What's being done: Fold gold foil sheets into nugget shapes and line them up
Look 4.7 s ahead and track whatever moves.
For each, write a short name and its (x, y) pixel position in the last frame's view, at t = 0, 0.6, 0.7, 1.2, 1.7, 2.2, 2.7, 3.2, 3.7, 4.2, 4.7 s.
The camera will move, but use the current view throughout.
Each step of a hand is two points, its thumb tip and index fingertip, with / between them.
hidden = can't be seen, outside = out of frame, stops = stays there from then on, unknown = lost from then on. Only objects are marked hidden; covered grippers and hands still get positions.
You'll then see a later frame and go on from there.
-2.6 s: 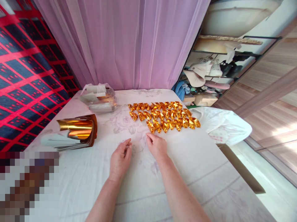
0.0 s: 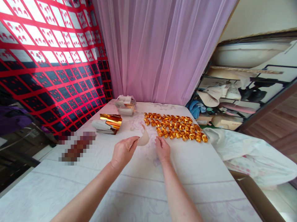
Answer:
gold foil sheet with white back: (143, 138) (140, 154) (141, 155) (141, 151) (142, 153) (142, 153) (141, 156) (143, 158) (143, 156) (144, 154) (145, 153)
left hand: (136, 141)/(138, 139) (131, 157)/(133, 148) (133, 157)/(136, 149) (139, 157)/(142, 149) (141, 160)/(143, 152) (141, 162)/(144, 153) (138, 166)/(141, 161) (137, 163)/(140, 164) (137, 160)/(141, 152) (150, 179)/(151, 162) (149, 179)/(151, 160)
right hand: (158, 139)/(155, 138) (150, 149)/(148, 143) (149, 149)/(147, 144) (155, 154)/(149, 148) (149, 170)/(145, 161) (147, 165)/(145, 161) (148, 163)/(146, 163) (152, 164)/(150, 166) (152, 156)/(153, 162) (153, 154)/(154, 158) (153, 153)/(154, 154)

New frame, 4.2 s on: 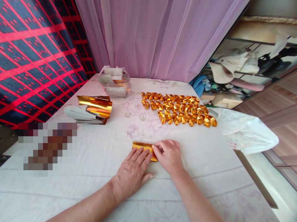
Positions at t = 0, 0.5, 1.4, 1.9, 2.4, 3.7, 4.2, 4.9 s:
left hand: (153, 176)/(153, 155) (153, 176)/(153, 153) (152, 174)/(152, 153) (151, 173)/(152, 153) (151, 173)/(152, 154) (151, 172)/(153, 154) (151, 172)/(153, 154) (134, 145)/(133, 133)
right hand: (155, 145)/(156, 149) (155, 144)/(156, 145) (154, 145)/(154, 144) (154, 143)/(153, 143) (154, 143)/(154, 143) (154, 143)/(154, 143) (154, 144)/(154, 145) (155, 143)/(154, 140)

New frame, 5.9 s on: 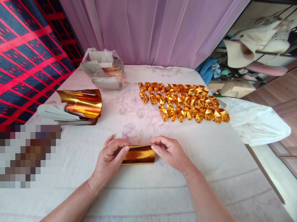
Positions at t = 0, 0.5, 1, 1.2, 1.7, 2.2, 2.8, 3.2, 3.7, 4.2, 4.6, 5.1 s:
left hand: (128, 147)/(129, 148) (127, 147)/(129, 148) (128, 146)/(128, 146) (128, 146)/(129, 147) (129, 147)/(129, 149) (129, 146)/(129, 146) (131, 150)/(135, 147) (134, 154)/(135, 147) (134, 155)/(135, 147) (134, 155)/(134, 147) stops
right hand: (152, 147)/(151, 146) (154, 146)/(155, 150) (155, 146)/(158, 151) (155, 146)/(159, 151) (156, 144)/(158, 150) (155, 143)/(157, 148) (155, 143)/(152, 144) (153, 148)/(152, 143) (151, 151)/(153, 142) (150, 151)/(146, 155) (149, 157)/(147, 156) (153, 158)/(147, 157)

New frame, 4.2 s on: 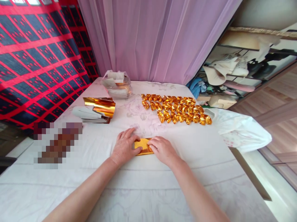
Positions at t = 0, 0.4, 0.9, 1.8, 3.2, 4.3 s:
left hand: (138, 148)/(138, 141) (140, 148)/(138, 141) (140, 148)/(138, 141) (141, 149)/(138, 141) (135, 154)/(138, 140) (135, 154)/(138, 141)
right hand: (151, 145)/(147, 148) (150, 150)/(148, 148) (153, 150)/(148, 149) (154, 150)/(150, 151) (152, 150)/(150, 151) (157, 152)/(151, 151)

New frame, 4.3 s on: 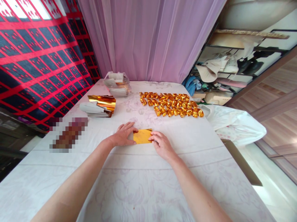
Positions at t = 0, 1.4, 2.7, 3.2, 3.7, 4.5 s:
left hand: (134, 144)/(137, 132) (136, 143)/(137, 132) (144, 156)/(143, 144) (139, 143)/(140, 142) (139, 142)/(139, 143) (136, 139)/(136, 141)
right hand: (154, 141)/(148, 141) (143, 151)/(139, 142) (153, 151)/(150, 144) (152, 144)/(150, 142) (152, 143)/(150, 141) (155, 139)/(154, 141)

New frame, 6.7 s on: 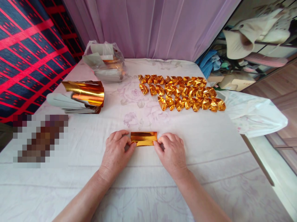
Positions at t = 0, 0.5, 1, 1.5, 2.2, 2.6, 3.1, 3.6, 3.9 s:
left hand: (132, 143)/(130, 147) (133, 143)/(135, 143) (133, 143)/(135, 143) (133, 143)/(135, 142) (137, 142)/(135, 142) (146, 141)/(136, 138) (136, 142)/(134, 142) (130, 143)/(133, 142) (131, 143)/(132, 142)
right hand: (157, 140)/(159, 146) (156, 142)/(152, 142) (148, 142)/(153, 142) (152, 141)/(153, 141) (158, 141)/(153, 140) (157, 141)/(153, 140) (157, 141)/(153, 140) (158, 141)/(154, 141) (145, 156)/(141, 143)

